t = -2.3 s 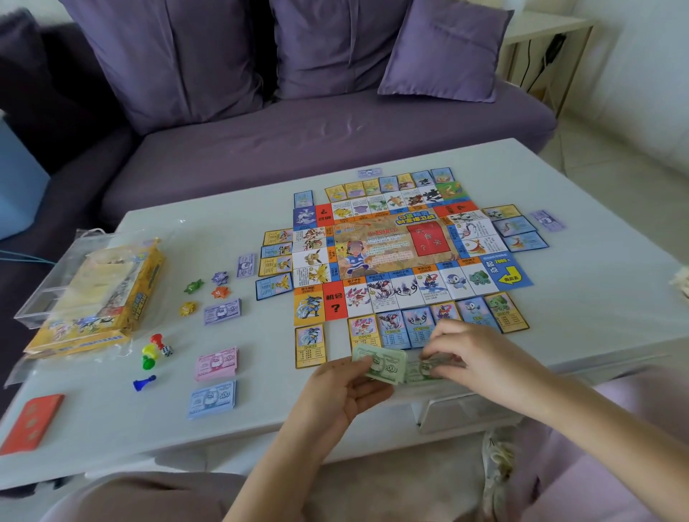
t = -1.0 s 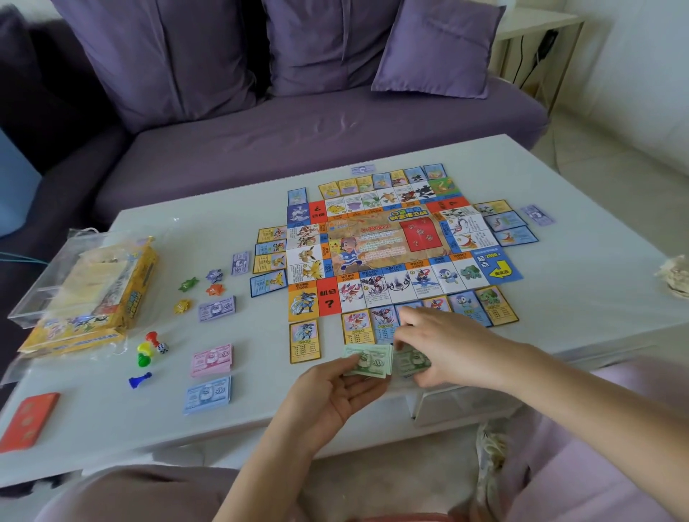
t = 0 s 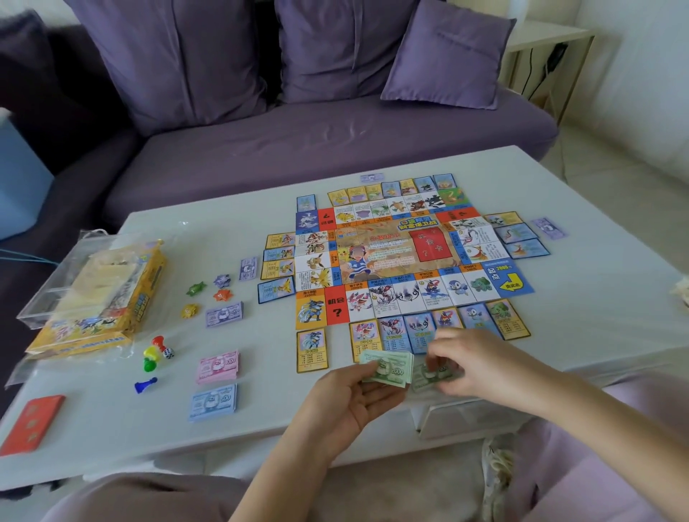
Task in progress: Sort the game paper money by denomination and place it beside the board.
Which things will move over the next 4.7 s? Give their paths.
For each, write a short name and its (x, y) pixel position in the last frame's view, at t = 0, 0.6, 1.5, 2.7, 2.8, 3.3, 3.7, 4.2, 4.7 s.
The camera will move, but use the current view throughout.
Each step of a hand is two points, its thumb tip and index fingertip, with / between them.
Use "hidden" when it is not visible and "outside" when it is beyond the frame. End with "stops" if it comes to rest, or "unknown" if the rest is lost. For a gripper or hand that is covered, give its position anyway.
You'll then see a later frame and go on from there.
stack of green paper money: (388, 367) (359, 348) (244, 276) (207, 271) (208, 272) (206, 274) (206, 274) (211, 271) (224, 273)
green banknote: hidden hidden (247, 254) (246, 259) (245, 261) (242, 270) (244, 273) (249, 271) hidden
left hand: (381, 369)/(394, 367) (348, 346)/(364, 345) (239, 266)/(249, 273) (208, 271)/(223, 270) (208, 272)/(224, 271) (207, 274)/(223, 272) (206, 275)/(222, 274) (206, 267)/(217, 260) (226, 251)/(235, 261)
right hand: (428, 383)/(426, 368) (418, 352)/(421, 354) (237, 258)/(254, 260) (239, 256)/(260, 248) (239, 257)/(261, 251) (242, 265)/(263, 261) (246, 270)/(246, 268) (246, 268)/(243, 263) (221, 251)/(215, 238)

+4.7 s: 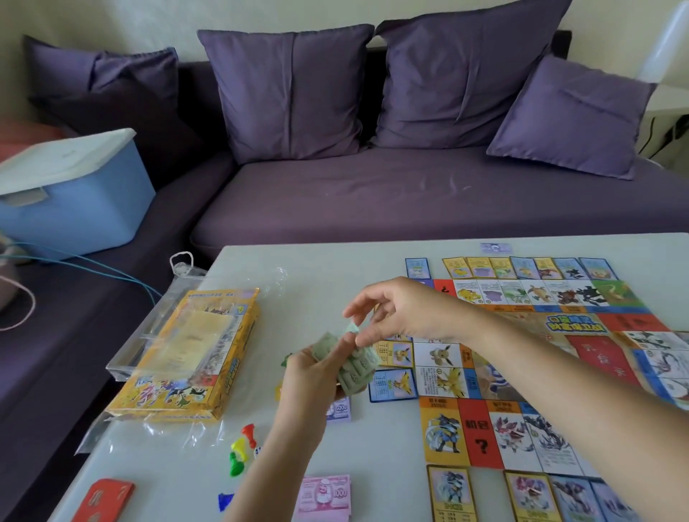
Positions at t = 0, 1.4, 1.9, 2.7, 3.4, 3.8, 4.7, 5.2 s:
stack of green paper money: (347, 364) (444, 249) (440, 253) (487, 273) (634, 329) outside outside outside
green banknote: hidden hidden hidden hidden (670, 366) outside outside outside
left hand: (352, 336)/(360, 349) (445, 238)/(457, 238) (441, 241)/(453, 242) (506, 273)/(499, 279) (671, 350)/(676, 363) outside outside outside
right hand: (353, 340)/(343, 318) (497, 236)/(491, 232) (494, 244)/(493, 241) (510, 243)/(504, 247) (686, 361)/(658, 332) outside outside outside

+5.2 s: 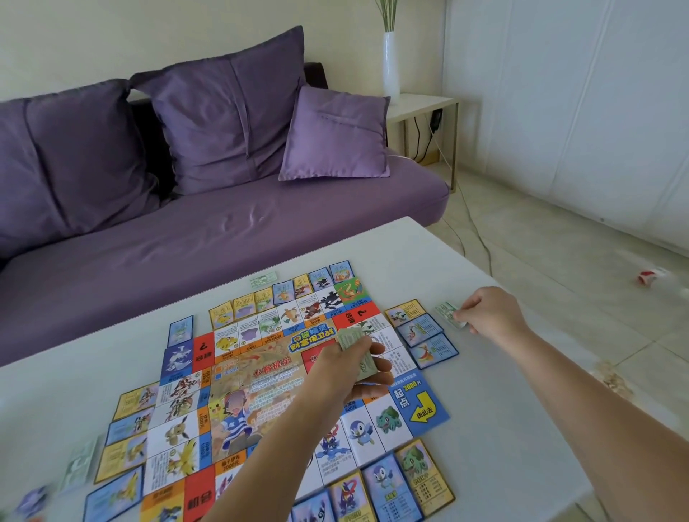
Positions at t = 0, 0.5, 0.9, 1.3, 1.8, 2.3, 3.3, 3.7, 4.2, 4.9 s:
stack of green paper money: (356, 352) (344, 372) (298, 469) outside outside outside outside stops
left hand: (369, 337)/(385, 354) (349, 368)/(370, 372) (297, 466)/(325, 477) (229, 521)/(262, 518) outside outside outside outside outside outside
right hand: (455, 315)/(465, 322) (422, 313)/(437, 322) outside/(263, 419) outside/(197, 497) outside outside outside outside outside outside

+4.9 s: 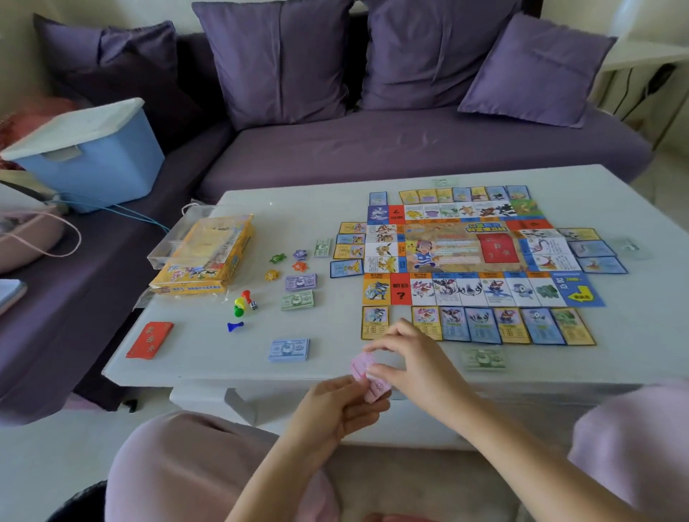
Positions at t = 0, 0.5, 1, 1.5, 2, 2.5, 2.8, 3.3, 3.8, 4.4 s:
stack of pink paper money: (370, 376) (433, 351) (433, 354) (437, 357) (438, 356) (437, 356) (436, 355) (439, 333) stops
pink banknote: hidden hidden (511, 348) (487, 363) stops
left hand: (367, 380)/(382, 386) (438, 361)/(442, 359) (438, 356)/(448, 355) (443, 358)/(453, 358) (443, 356)/(454, 355) (442, 356)/(453, 357) (440, 354)/(452, 354) (448, 333)/(457, 334) stops
right hand: (365, 365)/(361, 347) (443, 356)/(452, 355) (505, 344)/(504, 347) (477, 361)/(482, 359) (477, 349)/(484, 350) (475, 343)/(499, 340) (479, 309)/(465, 295) (483, 291)/(468, 289) (485, 284)/(476, 299) (486, 282)/(475, 297)

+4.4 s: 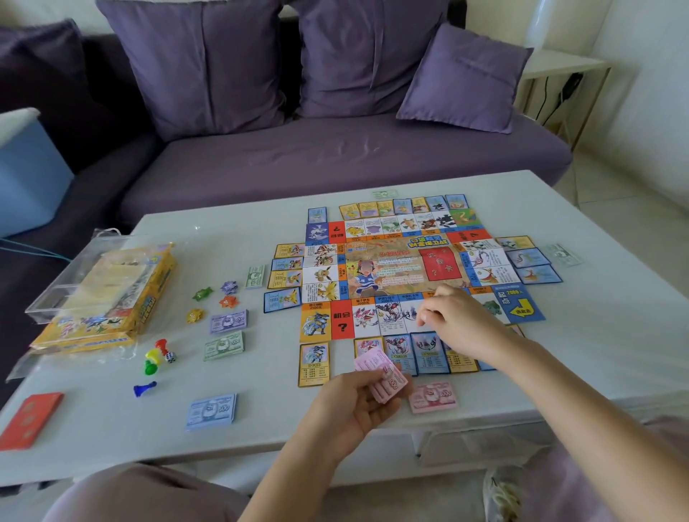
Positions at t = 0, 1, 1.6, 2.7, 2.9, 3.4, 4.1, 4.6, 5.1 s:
stack of pink paper money: (381, 373) (249, 286) (206, 280) (219, 285) (222, 285) (218, 285) (237, 270) (293, 242) (326, 174)
pink banknote: hidden (279, 287) (249, 266) (260, 276) stops
pink banknote: hidden hidden hidden hidden hidden hidden (255, 262) (323, 243) (383, 174)
left hand: (387, 376)/(397, 372) (267, 286)/(268, 298) (208, 276)/(226, 271) (221, 280)/(239, 277) (223, 282)/(243, 278) (221, 280)/(238, 276) (257, 269)/(257, 271) (299, 239)/(314, 245) (326, 172)/(341, 175)
right hand: (428, 306)/(419, 323) (266, 279)/(267, 273) (234, 260)/(248, 262) (266, 255)/(269, 263) (274, 253)/(278, 263) (257, 256)/(256, 260) (235, 242)/(239, 245) (322, 239)/(326, 240) (386, 173)/(392, 173)

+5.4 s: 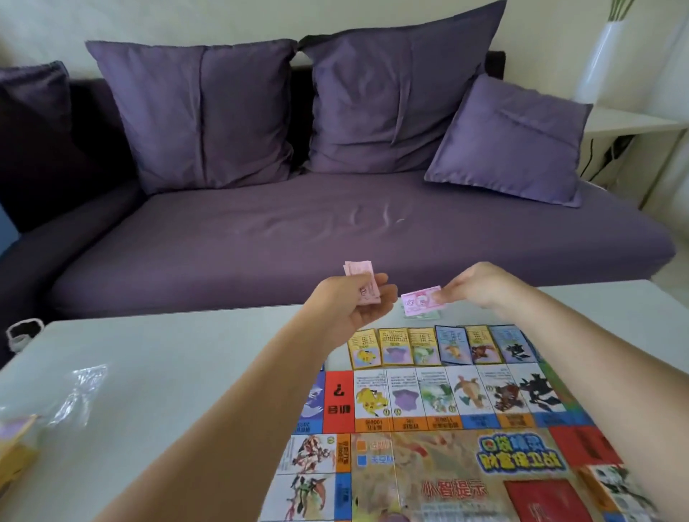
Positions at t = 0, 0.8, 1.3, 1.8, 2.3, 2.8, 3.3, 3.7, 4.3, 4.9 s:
stack of pink paper money: (362, 281) (363, 299) (367, 296) (367, 294) (373, 299) (380, 288) (547, 432) outside outside outside
pink banknote: (423, 300) (420, 311) (418, 312) (416, 310) (410, 311) (421, 311) stops
pink banknote: hidden hidden hidden hidden hidden hidden (617, 462) outside outside outside
left hand: (365, 282)/(384, 287) (369, 298)/(369, 296) (372, 293)/(376, 294) (368, 292)/(376, 293) (372, 297)/(382, 298) (389, 287)/(407, 291) (635, 498)/(580, 503) outside outside outside
right hand: (426, 297)/(437, 292) (425, 307)/(450, 303) (421, 304)/(426, 292) (416, 321)/(406, 301) (412, 319)/(394, 303) (421, 264)/(416, 265) (598, 436)/(583, 411) outside outside outside

